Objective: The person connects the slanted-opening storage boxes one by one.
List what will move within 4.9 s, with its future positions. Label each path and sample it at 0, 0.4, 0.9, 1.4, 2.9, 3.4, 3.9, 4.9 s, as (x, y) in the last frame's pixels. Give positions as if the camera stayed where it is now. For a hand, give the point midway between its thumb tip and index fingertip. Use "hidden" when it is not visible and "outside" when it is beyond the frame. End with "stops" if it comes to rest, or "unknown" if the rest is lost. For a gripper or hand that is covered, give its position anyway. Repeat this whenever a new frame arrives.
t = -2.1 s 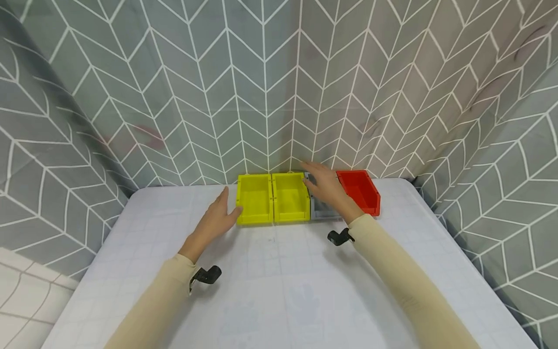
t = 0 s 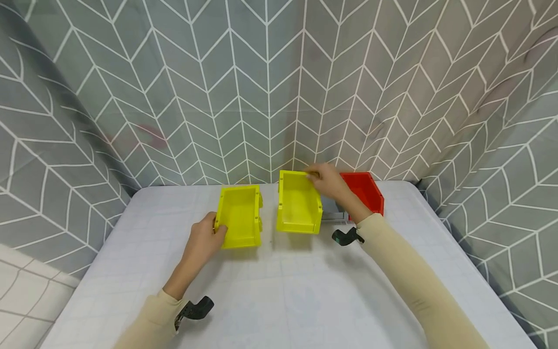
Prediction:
yellow storage box: (240, 216) (242, 238) (248, 256) (250, 266) stops
yellow storage box: (299, 202) (301, 213) (306, 230) (306, 247) (298, 256) stops
left hand: (218, 223) (219, 247) (228, 268) (226, 253) (230, 248) stops
right hand: (304, 175) (306, 183) (310, 198) (306, 213) (298, 221) (296, 223) (281, 242) (271, 253)

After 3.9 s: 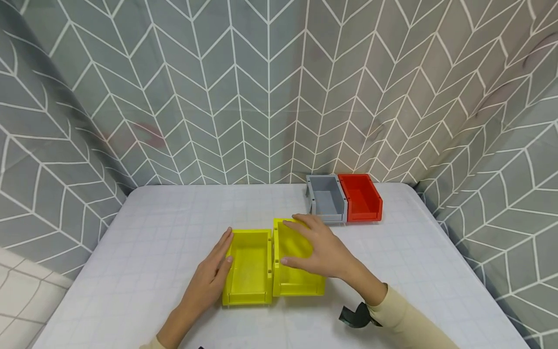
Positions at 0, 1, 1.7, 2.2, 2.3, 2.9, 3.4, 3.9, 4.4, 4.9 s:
right hand: (280, 243) (270, 254) stops

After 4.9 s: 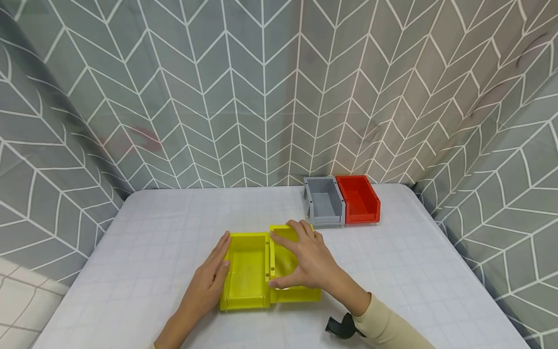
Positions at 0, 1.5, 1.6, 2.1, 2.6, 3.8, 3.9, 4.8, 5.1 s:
right hand: (266, 261) (266, 263) (266, 263) (266, 264) (267, 264) (266, 267) (267, 267) (317, 187) (320, 179)

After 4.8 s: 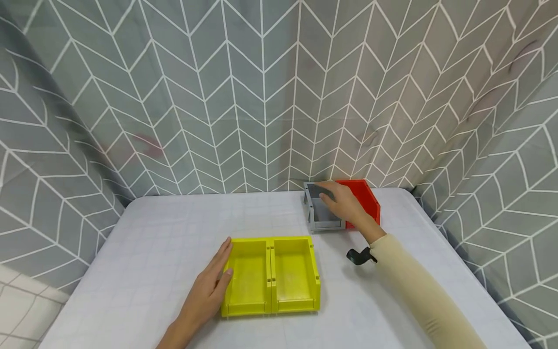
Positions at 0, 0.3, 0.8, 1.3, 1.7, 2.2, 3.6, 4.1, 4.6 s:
gray storage box: (324, 207) (323, 207) (324, 210) (321, 207) (328, 206) (331, 218) (336, 253) stops
right hand: (317, 191) (320, 183) (322, 189) (321, 184) (322, 181) (323, 190) (328, 221) (327, 223) (326, 226)

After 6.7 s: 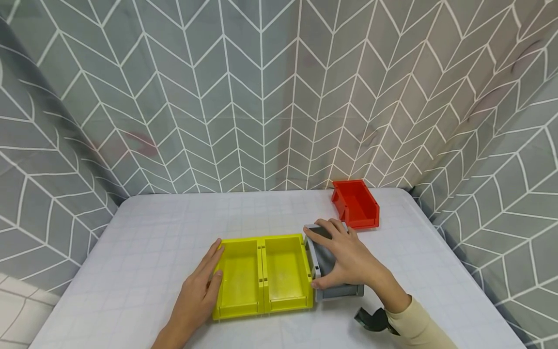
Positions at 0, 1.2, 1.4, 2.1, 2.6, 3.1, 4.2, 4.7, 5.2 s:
yellow storage box: (238, 278) (238, 278) (238, 278) (238, 279) (238, 278) (238, 279) (221, 276) stops
yellow storage box: (286, 273) (286, 273) (286, 273) (286, 273) (286, 273) (286, 273) (269, 273) stops
gray storage box: (335, 263) (333, 267) (333, 268) (333, 268) (333, 268) (333, 269) (314, 269) stops
left hand: (218, 260) (219, 260) (219, 260) (219, 260) (219, 260) (219, 260) (208, 258) stops
right hand: (304, 258) (303, 265) (304, 264) (303, 265) (303, 265) (303, 266) (287, 265) (289, 257) (326, 204)

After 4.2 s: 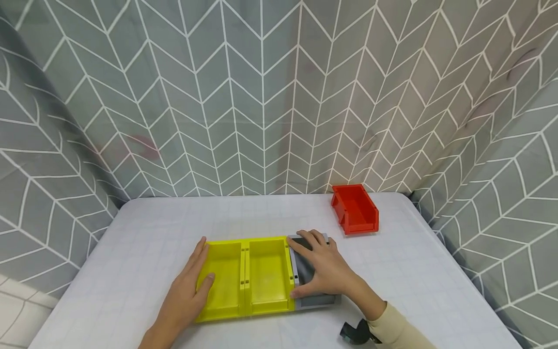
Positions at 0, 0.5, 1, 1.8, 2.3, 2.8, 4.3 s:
yellow storage box: (221, 279) (220, 279) (219, 280) (216, 279) (207, 279) stops
yellow storage box: (269, 276) (267, 275) (265, 275) (265, 275) (256, 276) stops
gray storage box: (313, 272) (312, 272) (311, 272) (311, 272) (303, 273) stops
red storage box: (355, 209) (355, 209) (355, 209) (356, 210) (357, 212) (357, 215) (352, 243)
left hand: (207, 261) (206, 260) (204, 260) (202, 258) (193, 257) stops
right hand: (286, 268) (289, 261) (326, 208) (341, 205) (341, 206) (341, 207) (330, 234)

